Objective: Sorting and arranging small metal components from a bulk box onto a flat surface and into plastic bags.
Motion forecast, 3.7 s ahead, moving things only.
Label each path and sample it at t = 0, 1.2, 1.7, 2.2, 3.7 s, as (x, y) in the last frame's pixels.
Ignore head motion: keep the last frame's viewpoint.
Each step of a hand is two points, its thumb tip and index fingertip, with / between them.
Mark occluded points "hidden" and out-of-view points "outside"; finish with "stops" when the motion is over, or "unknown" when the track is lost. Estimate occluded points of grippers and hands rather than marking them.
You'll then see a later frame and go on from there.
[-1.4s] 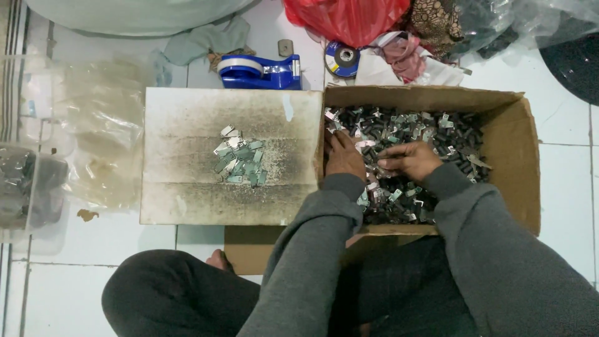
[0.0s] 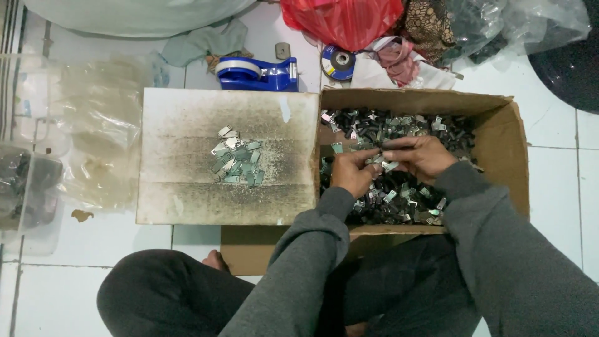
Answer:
handful of small metal clips: (382, 158) (332, 144) (254, 143) (237, 148) hidden
left hand: (376, 165)/(377, 149) (330, 147)/(325, 135) (244, 145)/(251, 133) (223, 158)/(227, 146) (349, 172)/(351, 165)
right hand: (387, 154)/(384, 144) (339, 148)/(336, 125) (261, 141)/(253, 128) (256, 147)/(247, 140) (360, 174)/(356, 164)

